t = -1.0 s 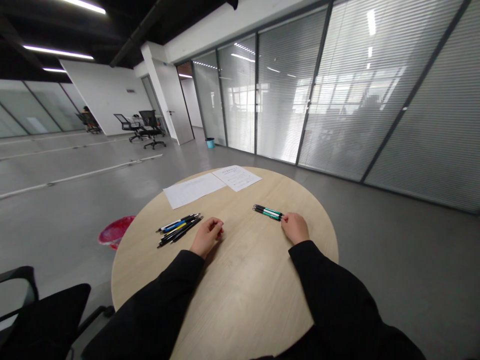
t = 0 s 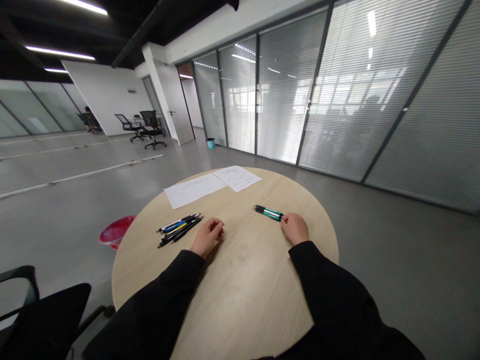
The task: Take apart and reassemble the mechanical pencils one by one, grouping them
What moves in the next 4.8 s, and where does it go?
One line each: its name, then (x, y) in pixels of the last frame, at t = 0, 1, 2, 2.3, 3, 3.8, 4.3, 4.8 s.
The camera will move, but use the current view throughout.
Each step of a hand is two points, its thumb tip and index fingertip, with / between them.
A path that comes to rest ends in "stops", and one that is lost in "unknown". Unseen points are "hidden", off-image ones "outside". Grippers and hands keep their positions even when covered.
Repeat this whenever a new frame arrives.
black mechanical pencil: hidden hidden hidden hidden (218, 224) (237, 222) stops
left hand: (225, 223)/(223, 228) (219, 228)/(219, 229) (191, 222)/(192, 222) (197, 217)/(199, 217) (220, 221)/(219, 219) (223, 224)/(220, 223) stops
right hand: (285, 220)/(284, 223) (285, 219)/(286, 219) (272, 220)/(270, 221) (264, 224)/(262, 226) (239, 234)/(235, 223) (254, 220)/(252, 218) stops

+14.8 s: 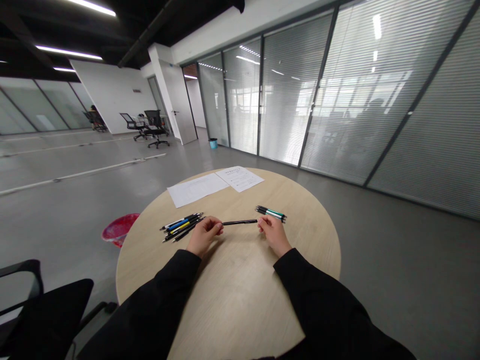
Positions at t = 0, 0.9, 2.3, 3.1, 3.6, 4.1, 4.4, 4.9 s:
left hand: (225, 224)/(221, 226) (225, 224)/(221, 226) (225, 225)/(221, 226) (226, 226)/(222, 227) (226, 226)/(223, 227) (227, 224)/(222, 230) (225, 223)/(220, 236) (227, 226)/(224, 229)
right hand: (258, 219)/(258, 223) (258, 219)/(258, 224) (259, 218)/(259, 226) (253, 224)/(253, 227) stops

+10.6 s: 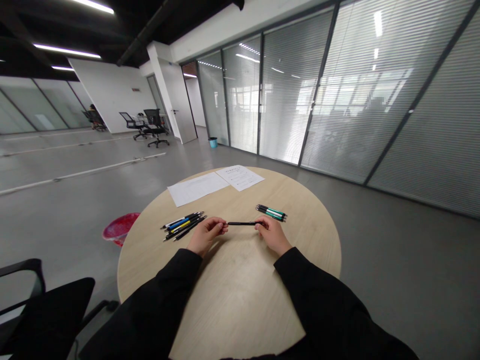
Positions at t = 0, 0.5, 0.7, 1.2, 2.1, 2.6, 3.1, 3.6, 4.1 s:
black mechanical pencil: (244, 223) (244, 222) (244, 223) (244, 221) (247, 221) (245, 224) (253, 219) (245, 222) (246, 222)
thin inner lead tube: hidden hidden hidden hidden hidden hidden (216, 215) (232, 223) (236, 226)
left hand: (225, 223)/(225, 223) (222, 219)/(220, 221) (224, 221)/(222, 223) (221, 220)/(217, 220) (226, 229)/(226, 221) (226, 225)/(227, 228) (211, 218)/(209, 222) (223, 226)/(222, 231) (225, 227)/(224, 232)

